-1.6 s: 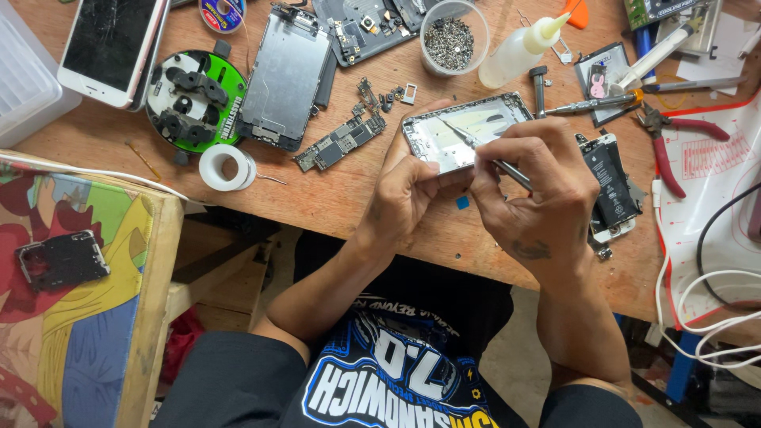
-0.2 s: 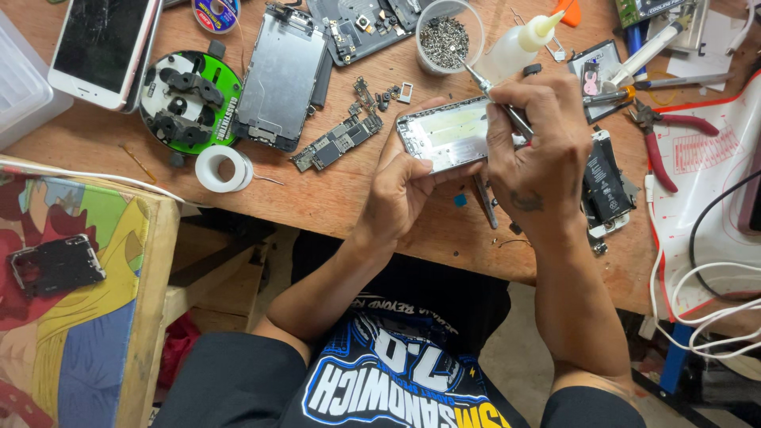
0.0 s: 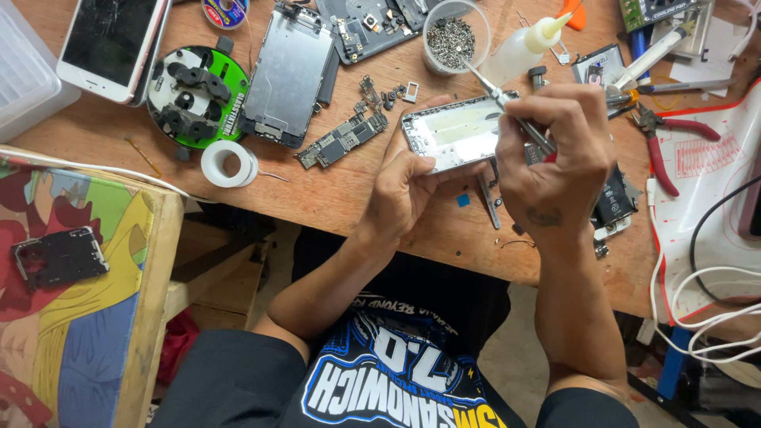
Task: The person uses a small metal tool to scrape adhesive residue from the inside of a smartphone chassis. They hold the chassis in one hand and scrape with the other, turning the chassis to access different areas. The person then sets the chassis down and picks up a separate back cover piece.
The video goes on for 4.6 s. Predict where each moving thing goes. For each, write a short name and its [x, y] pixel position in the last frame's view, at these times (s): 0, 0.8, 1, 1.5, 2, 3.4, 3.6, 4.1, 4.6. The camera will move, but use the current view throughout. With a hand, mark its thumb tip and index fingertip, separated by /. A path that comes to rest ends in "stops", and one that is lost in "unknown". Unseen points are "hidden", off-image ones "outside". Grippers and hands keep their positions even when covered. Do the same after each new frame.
silver phone chassis with adhesive strips: [465, 133] [478, 148] [492, 159] [496, 164] [477, 150] [489, 140] [489, 141] [495, 141] [507, 138]
small metal precision screwdriver: [514, 112] [520, 121] [565, 123] [596, 142] [573, 138] [587, 116] [588, 115] [610, 123] [631, 128]
left hand: [425, 158]/[450, 98] [447, 186]/[470, 107] [454, 191]/[490, 106] [430, 179]/[468, 105] [421, 167]/[436, 93] [421, 123]/[462, 101] [424, 127]/[464, 102] [416, 154]/[460, 130] [422, 168]/[477, 142]
right hand: [507, 116]/[514, 112] [515, 123]/[531, 115] [537, 117]/[555, 115] [554, 138]/[569, 151] [542, 139]/[548, 158] [553, 114]/[554, 120] [554, 120]/[558, 119] [562, 120]/[570, 115] [587, 121]/[581, 113]

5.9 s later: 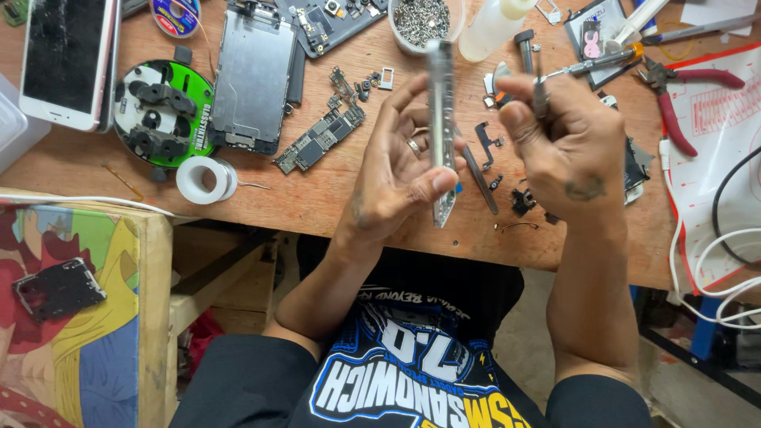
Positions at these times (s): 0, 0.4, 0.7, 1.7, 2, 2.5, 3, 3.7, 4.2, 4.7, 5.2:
silver phone chassis with adhesive strips: [442, 133] [416, 125] [419, 126] [405, 132] [427, 131] [530, 129] [545, 162] [503, 167] [512, 166] [631, 166] [642, 173]
small metal precision screwdriver: [540, 95] [484, 128] [486, 123] [500, 118] [562, 125] [601, 129] [605, 170] [550, 168] [558, 168] [693, 172] [695, 165]
dark phone panel with metal backplate: [253, 78] [253, 78] [253, 78] [253, 78] [253, 78] [253, 78] [253, 78] [374, 47] [469, 137] [486, 170] [481, 172]
left hand: [450, 178]/[424, 79] [453, 173]/[396, 57] [459, 176]/[406, 62] [396, 130]/[440, 109] [419, 135]/[443, 113] [464, 155]/[468, 136] [464, 120]/[463, 116] [385, 88]/[374, 21] [486, 160]/[438, 87] [512, 179]/[460, 113] [506, 179]/[457, 117]
right hand: [503, 98]/[503, 79] [464, 143]/[465, 116] [467, 139]/[468, 121] [482, 132]/[486, 114] [515, 120]/[523, 115] [558, 126]/[554, 117] [563, 168]/[583, 146] [520, 173]/[545, 136] [529, 171]/[553, 134] [660, 164]/[667, 150] [673, 162]/[686, 156]

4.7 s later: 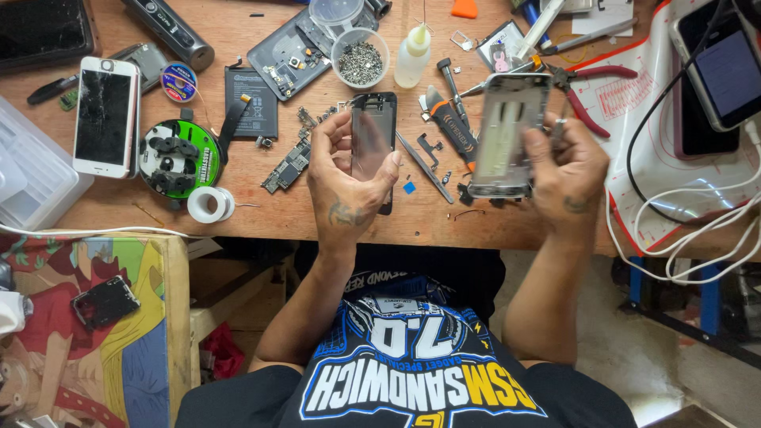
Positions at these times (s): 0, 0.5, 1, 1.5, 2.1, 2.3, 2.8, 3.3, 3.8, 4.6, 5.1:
silver phone chassis with adhesive strips: [509, 136] [536, 143] [538, 147] [533, 136] stops
small metal precision screwdriver: [558, 131] [575, 128] [588, 129] [409, 153] [427, 147] [428, 147] [426, 140] [417, 144] [415, 145] stops
dark phone panel with metal backplate: [372, 151] [374, 155] [339, 145] [354, 168] [374, 180] [375, 181] [366, 166] [359, 168] [340, 155] stops
left hand: [398, 156]/[351, 114] [402, 160]/[353, 118] [371, 155]/[311, 103] [389, 178]/[326, 123] [338, 119]/[341, 126] [335, 115]/[339, 126] [351, 151]/[354, 126] [351, 150]/[355, 122] [337, 146]/[326, 110] [330, 138]/[320, 98] [332, 146]/[322, 107]
right hand: [530, 129]/[536, 118] [556, 129]/[569, 123] [563, 127]/[576, 121] [392, 164]/[391, 142] [403, 160]/[394, 150] [403, 160]/[394, 150] [399, 156]/[391, 143] [390, 162]/[380, 142] [408, 150]/[414, 134] [410, 152]/[417, 144] [408, 150]/[416, 140]

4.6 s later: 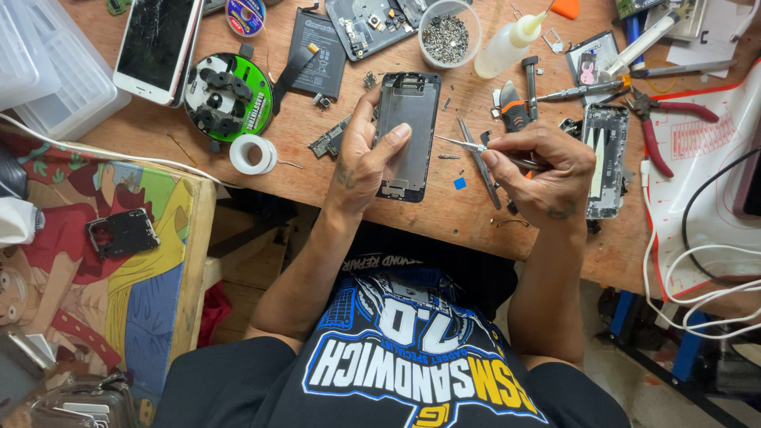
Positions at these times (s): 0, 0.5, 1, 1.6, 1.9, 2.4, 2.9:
small metal precision screwdriver: [490, 151] [488, 149] [490, 153] [490, 153] [489, 152] [489, 149] [502, 140]

